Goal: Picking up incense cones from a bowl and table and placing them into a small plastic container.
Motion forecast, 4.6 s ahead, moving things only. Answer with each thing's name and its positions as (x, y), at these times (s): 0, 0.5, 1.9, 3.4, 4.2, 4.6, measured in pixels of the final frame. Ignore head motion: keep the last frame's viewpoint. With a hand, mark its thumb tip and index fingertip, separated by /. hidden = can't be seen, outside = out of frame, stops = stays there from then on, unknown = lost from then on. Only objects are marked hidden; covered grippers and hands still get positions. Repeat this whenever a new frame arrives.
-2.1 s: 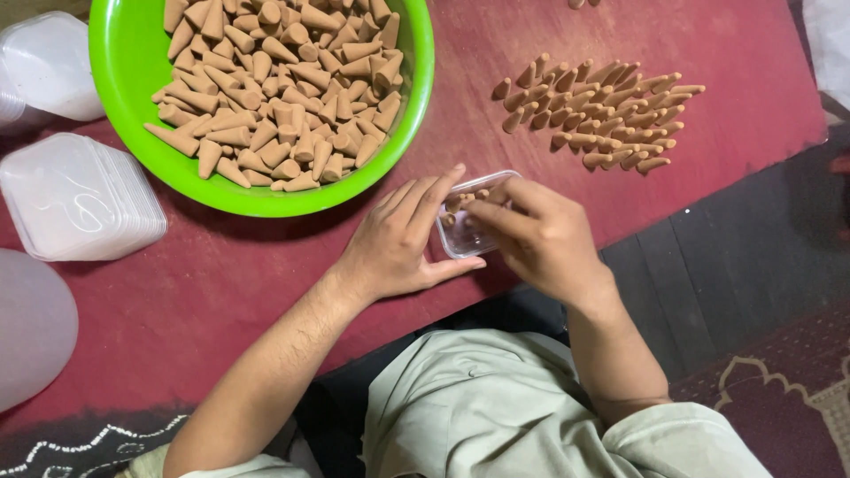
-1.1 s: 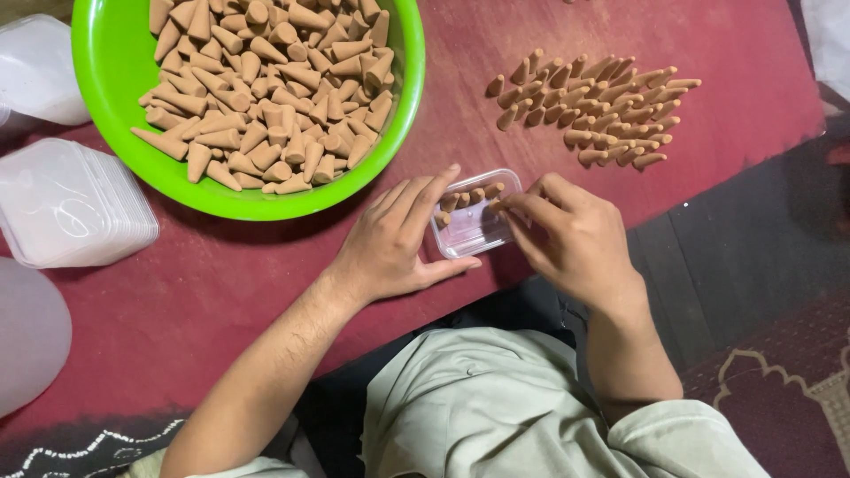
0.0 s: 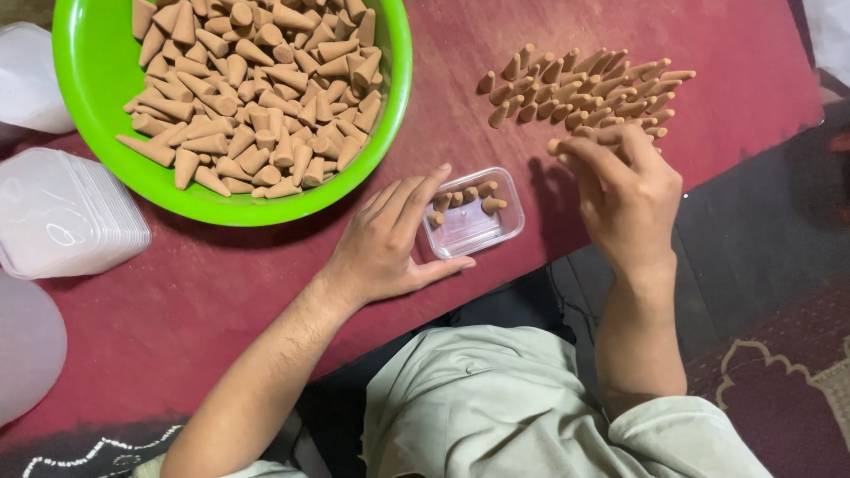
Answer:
tan incense cone: (559, 146) (474, 211) hidden hidden hidden (478, 209)
tan incense cone: (583, 154) (583, 154) (456, 214) hidden hidden (461, 215)
tan incense cone: hidden (576, 137) (576, 137) (446, 220) (441, 236) (441, 234)
right hand: (565, 147)/(562, 145) (490, 208)/(485, 215) (478, 212)/(466, 220) (466, 219)/(458, 227) (457, 235)/(445, 236) (608, 140)/(628, 140)

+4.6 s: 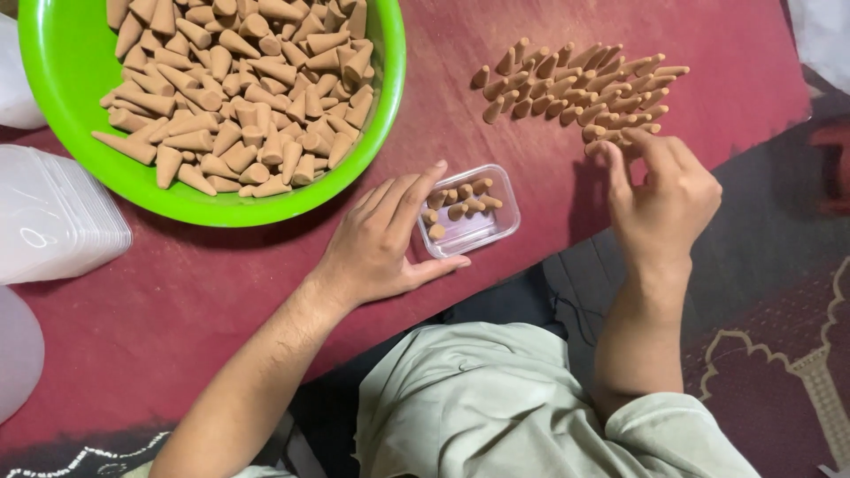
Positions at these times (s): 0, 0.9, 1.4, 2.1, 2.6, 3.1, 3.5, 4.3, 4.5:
tan incense cone: (596, 149) (451, 232) stops
tan incense cone: hidden (612, 148) (616, 148) (594, 173) (468, 227) stops
tan incense cone: hidden hidden hidden hidden (591, 113) (591, 113) (590, 116) (483, 221) (482, 221)
right hand: (604, 135)/(624, 135) (476, 233)/(454, 230) (601, 155)/(608, 146) (590, 183)/(606, 177) (486, 226)/(472, 223) (595, 135)/(604, 129) (592, 109)/(600, 105) (493, 227)/(491, 212) (522, 206)/(521, 197)

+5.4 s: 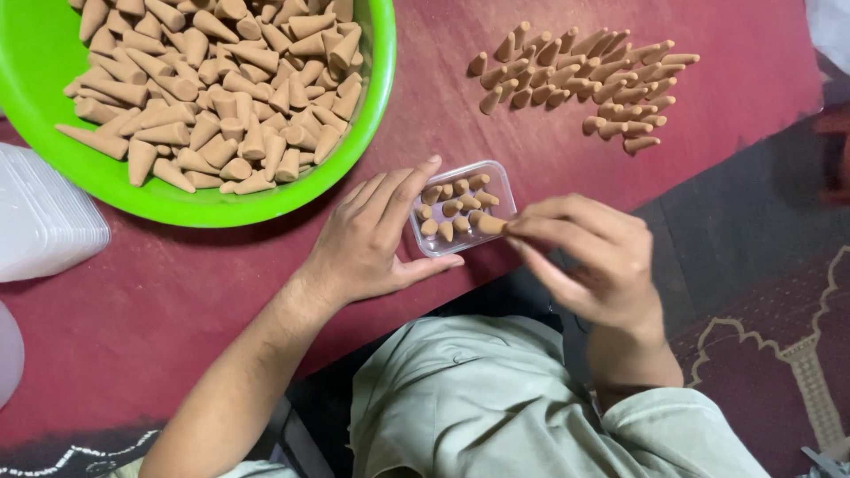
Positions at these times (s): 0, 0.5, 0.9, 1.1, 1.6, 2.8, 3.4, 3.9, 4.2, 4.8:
tan incense cone: (493, 226) (438, 218) (436, 214) (488, 233) (472, 201) (489, 192) stops
tan incense cone: (594, 125) (594, 125) (594, 125) (594, 125) (594, 125) (594, 125) (597, 126) (556, 186) (519, 210) (466, 219)
right hand: (508, 239)/(514, 227) (439, 224)/(436, 214) (455, 218)/(446, 212) (505, 227)/(504, 216) (486, 218)/(466, 200) (509, 214)/(508, 189) (597, 115)/(615, 109) (561, 194)/(562, 184) (518, 218)/(522, 211) (468, 233)/(480, 219)

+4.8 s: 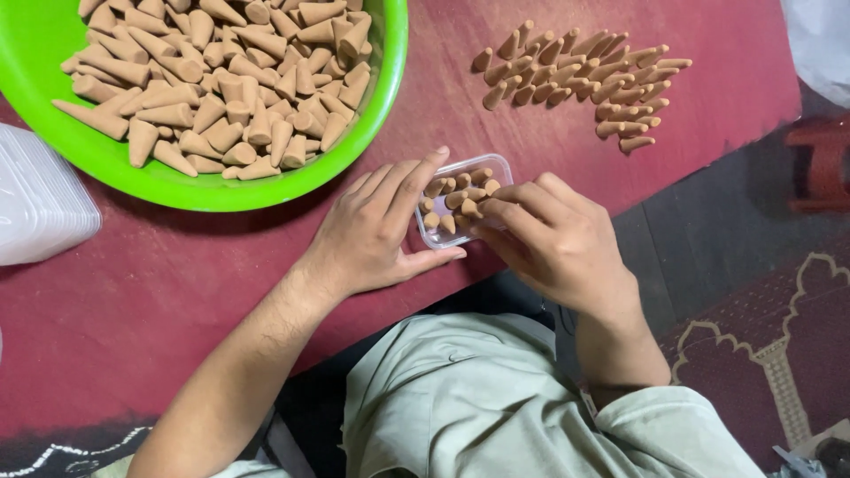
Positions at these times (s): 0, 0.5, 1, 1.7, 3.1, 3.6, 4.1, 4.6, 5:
tan incense cone: (471, 210) (467, 209) (475, 211) (473, 214) (500, 211) stops
tan incense cone: (607, 129) (607, 129) (607, 129) (607, 129) (607, 129) (606, 139) (506, 207) (467, 203) (460, 205)
right hand: (474, 223)/(487, 209) (473, 215)/(489, 199) (484, 209)/(507, 219) (480, 221)/(478, 218) (622, 133)/(627, 127) (603, 142)/(616, 141) (510, 217)/(524, 193) (463, 217)/(467, 203) (474, 214)/(465, 208)

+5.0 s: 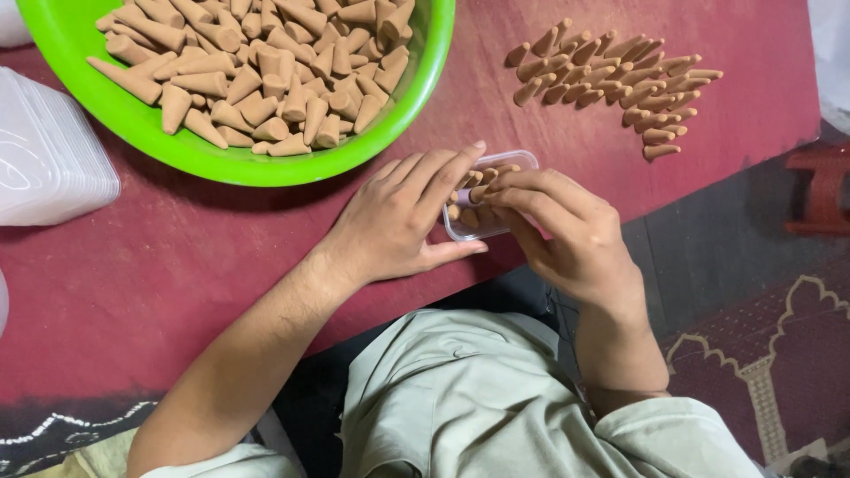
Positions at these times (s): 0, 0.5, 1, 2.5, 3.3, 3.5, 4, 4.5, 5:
tan incense cone: (490, 197) (470, 194) (463, 195) (467, 200) stops
tan incense cone: (661, 151) (661, 151) (661, 151) (661, 151) (661, 151) (661, 151) (666, 167) (467, 180) (455, 181)
left hand: (489, 249)/(479, 145) (489, 247)/(479, 146) (486, 246)/(478, 147) (488, 249)/(479, 148) (486, 247)/(467, 178) (480, 241)/(467, 169) (461, 236)/(474, 159) (465, 237)/(469, 154) (456, 235)/(456, 169)
right hand: (504, 206)/(497, 200) (479, 198)/(473, 181) (460, 200)/(466, 187) (517, 177)/(516, 168) (684, 141)/(696, 133) (673, 137)/(707, 126) (662, 161)/(685, 167) (492, 177)/(475, 183) (468, 172)/(463, 181)

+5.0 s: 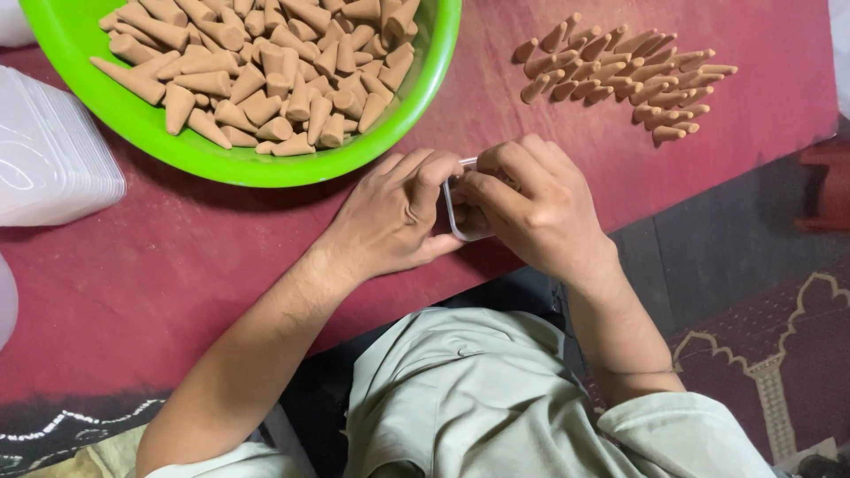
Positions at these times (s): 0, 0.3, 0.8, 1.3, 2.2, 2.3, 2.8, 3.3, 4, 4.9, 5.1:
tan incense cone: (461, 179) (462, 178) (461, 177) (461, 177) (461, 179) (465, 177) (527, 186) (658, 163) (626, 105) stops
tan incense cone: hidden hidden hidden hidden hidden hidden hidden (674, 133) (674, 133) (716, 163) (564, 192)
left hand: (462, 233)/(463, 167) (470, 233)/(452, 185) (465, 231)/(472, 178) (470, 232)/(458, 169) (464, 228)/(462, 162) stops
right hand: (474, 170)/(470, 179) (502, 168)/(471, 178) (594, 174)/(590, 170) (668, 164)/(670, 162) (481, 183)/(485, 198) (479, 185)/(488, 201) (557, 202)/(557, 188) (664, 171)/(691, 164) (690, 133)/(720, 126) (718, 171)/(738, 170) (545, 213)/(566, 191)

